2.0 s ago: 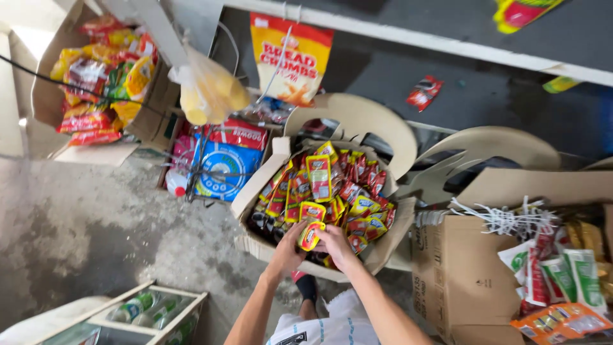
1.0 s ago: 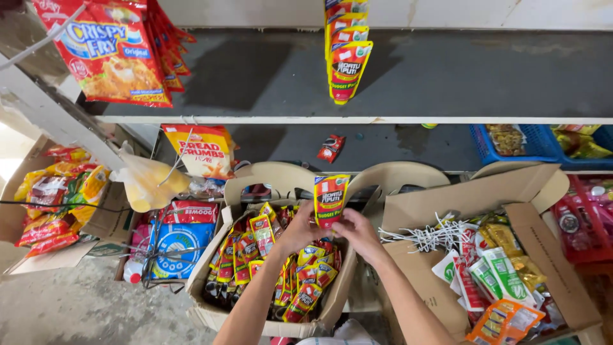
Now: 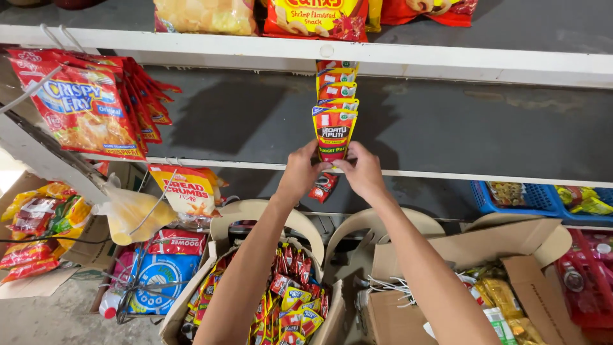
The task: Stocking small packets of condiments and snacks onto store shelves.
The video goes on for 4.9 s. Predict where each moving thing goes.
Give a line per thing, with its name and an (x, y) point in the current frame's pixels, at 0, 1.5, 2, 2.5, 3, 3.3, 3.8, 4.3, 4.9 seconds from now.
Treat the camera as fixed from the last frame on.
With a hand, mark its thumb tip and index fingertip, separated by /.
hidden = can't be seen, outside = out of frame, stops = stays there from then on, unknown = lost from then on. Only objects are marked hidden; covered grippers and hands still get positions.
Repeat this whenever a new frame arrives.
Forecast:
red and yellow Datu Puti soy sauce pouch: (333, 134) (347, 142) stops
red and yellow Datu Puti soy sauce pouch: (221, 339) (221, 339) (221, 339) (237, 340) outside outside (303, 332) (384, 258) (409, 124)
left hand: (330, 166)/(326, 142) (253, 239)/(245, 232) (218, 343)/(223, 341) outside/(226, 340) outside outside (305, 318)/(310, 316) (369, 265)/(363, 249) (399, 156)/(390, 128)
right hand: (335, 159)/(342, 147) (343, 224)/(340, 225) (264, 330)/outside outside outside outside outside/(312, 338) (386, 268)/(381, 264) (407, 133)/(408, 129)

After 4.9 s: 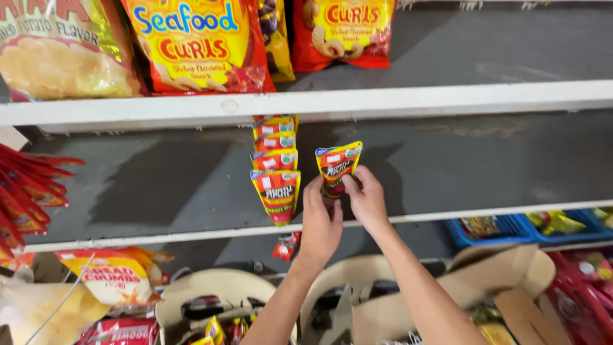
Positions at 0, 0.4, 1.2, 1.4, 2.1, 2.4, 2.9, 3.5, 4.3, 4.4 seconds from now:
red and yellow Datu Puti soy sauce pouch: (337, 169) (329, 148) (316, 115) (316, 113) (318, 113) (324, 110) stops
left hand: (337, 203)/(322, 174) (336, 179)/(313, 152) (327, 138)/(304, 118) (326, 133)/(304, 115) (331, 141)/(304, 120) (329, 156)/(317, 146) (265, 293)/(271, 274) outside outside outside
right hand: (345, 176)/(346, 172) (339, 156)/(340, 152) (324, 148)/(329, 125) (321, 149)/(330, 124) (325, 152)/(329, 126) (331, 154)/(332, 131) (321, 214)/(321, 192) outside outside outside

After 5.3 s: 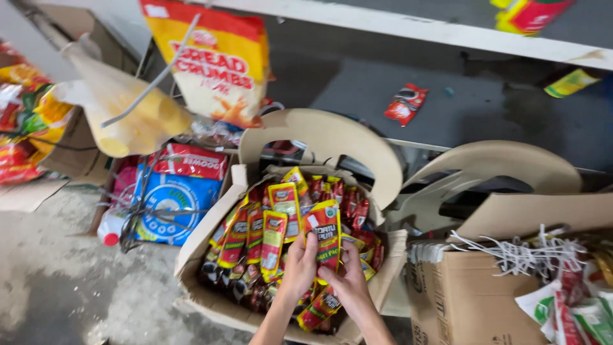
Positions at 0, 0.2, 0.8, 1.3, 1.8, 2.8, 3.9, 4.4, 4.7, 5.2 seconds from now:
red and yellow Datu Puti soy sauce pouch: (324, 236) (371, 236) outside outside outside outside hidden hidden hidden hidden
red and yellow Datu Puti soy sauce pouch: (273, 240) (273, 240) (273, 240) (273, 240) (273, 240) (273, 240) (273, 240) (283, 235) (278, 233) (287, 252)
left hand: (313, 234)/(326, 229) (353, 237)/(365, 231) outside outside outside outside (344, 261)/(355, 244) (290, 262)/(270, 240) (285, 264)/(271, 238) (298, 278)/(285, 249)
right hand: (321, 269)/(335, 242) (352, 272)/(358, 242) (556, 189)/(572, 161) outside outside outside (455, 184)/(471, 170) (303, 241)/(302, 235) (301, 250)/(293, 235) (300, 276)/(308, 240)

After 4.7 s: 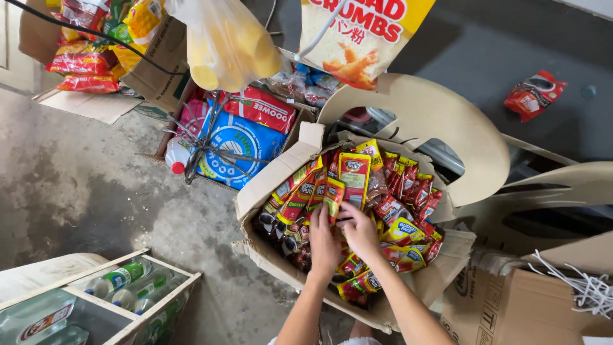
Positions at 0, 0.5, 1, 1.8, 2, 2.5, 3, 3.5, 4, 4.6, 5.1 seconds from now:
red and yellow Datu Puti soy sauce pouch: (332, 199) (343, 221) (552, 225) outside outside outside outside outside stops
left hand: (332, 231)/(323, 202) (348, 249)/(338, 217) (521, 256)/(536, 207) outside outside outside outside outside outside (320, 234)/(321, 206) (300, 215)/(293, 198)
right hand: (348, 221)/(343, 204) (350, 248)/(363, 213) (524, 253)/(535, 224) outside outside outside outside outside outside (362, 223)/(361, 213) (325, 212)/(319, 206)

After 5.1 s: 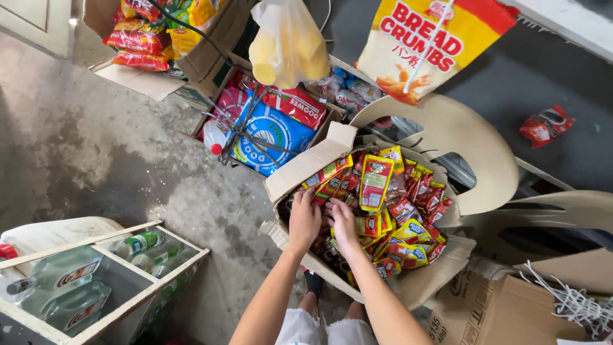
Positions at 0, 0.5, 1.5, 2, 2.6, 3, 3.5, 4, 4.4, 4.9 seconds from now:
red and yellow Datu Puti soy sauce pouch: (329, 187) (335, 190) (556, 238) outside outside outside outside outside outside outside
left hand: (316, 203)/(312, 186) (330, 215)/(323, 201) (602, 316)/(602, 267) outside outside outside outside outside outside outside
right hand: (336, 204)/(330, 198) (347, 221)/(341, 213) (587, 273)/(577, 257) outside outside outside outside outside outside outside

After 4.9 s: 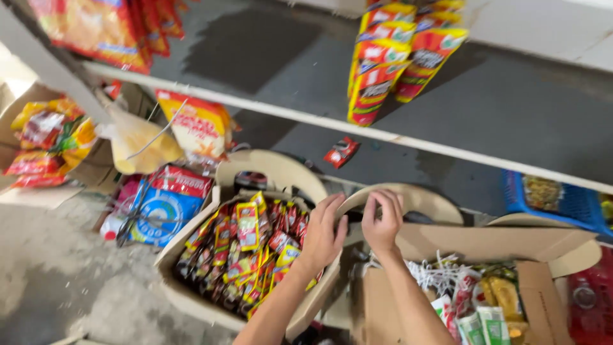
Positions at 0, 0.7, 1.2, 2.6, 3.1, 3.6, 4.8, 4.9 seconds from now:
red and yellow Datu Puti soy sauce pouch: hidden (211, 239) (219, 240) (304, 242) (377, 190) (422, 116) (397, 78) (399, 80)
left hand: (344, 218)/(341, 196) (214, 274)/(205, 258) (222, 259)/(210, 241) (295, 263)/(291, 240) (354, 213)/(349, 201) (387, 166)/(396, 134) (389, 121)/(373, 85) (390, 121)/(373, 87)
right hand: (373, 195)/(373, 194) (242, 276)/(245, 270) (227, 273)/(230, 252) (294, 270)/(301, 246) (358, 216)/(366, 200) (405, 152)/(418, 140) (398, 103)/(406, 93) (397, 104)/(406, 95)

